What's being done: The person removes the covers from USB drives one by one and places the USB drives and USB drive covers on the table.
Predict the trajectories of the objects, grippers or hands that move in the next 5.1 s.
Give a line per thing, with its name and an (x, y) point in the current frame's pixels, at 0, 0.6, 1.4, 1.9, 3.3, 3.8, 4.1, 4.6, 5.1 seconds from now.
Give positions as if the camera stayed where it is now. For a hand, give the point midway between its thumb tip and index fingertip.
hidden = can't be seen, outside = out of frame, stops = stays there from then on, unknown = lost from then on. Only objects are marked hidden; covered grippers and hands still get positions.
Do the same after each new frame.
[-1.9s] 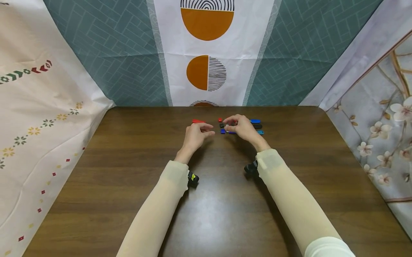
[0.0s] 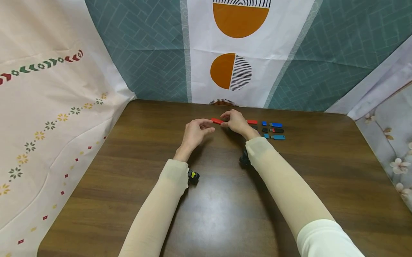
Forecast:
red USB drive: (219, 122) (218, 121) (223, 120) (231, 121) (250, 140) (252, 143) stops
red USB drive cover: (214, 120) (213, 120) (217, 119) (225, 120) (243, 139) stops
left hand: (212, 125) (210, 124) (215, 122) (223, 123) (240, 138) (243, 142) stops
right hand: (219, 121) (217, 122) (222, 121) (228, 122) (247, 140) (249, 144) stops

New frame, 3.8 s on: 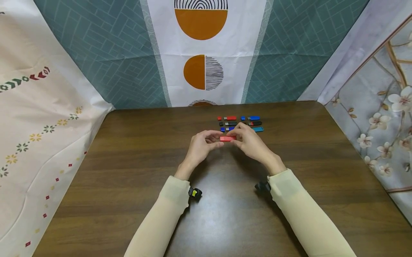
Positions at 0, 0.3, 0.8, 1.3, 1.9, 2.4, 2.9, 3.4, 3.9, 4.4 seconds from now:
red USB drive: (228, 138) (227, 140) (227, 138) (228, 138) (228, 138) (228, 139) (235, 134) (238, 134) stops
right hand: (227, 140) (225, 141) (225, 140) (225, 140) (226, 140) (227, 140) (233, 136) (236, 135) (237, 133) (235, 132)

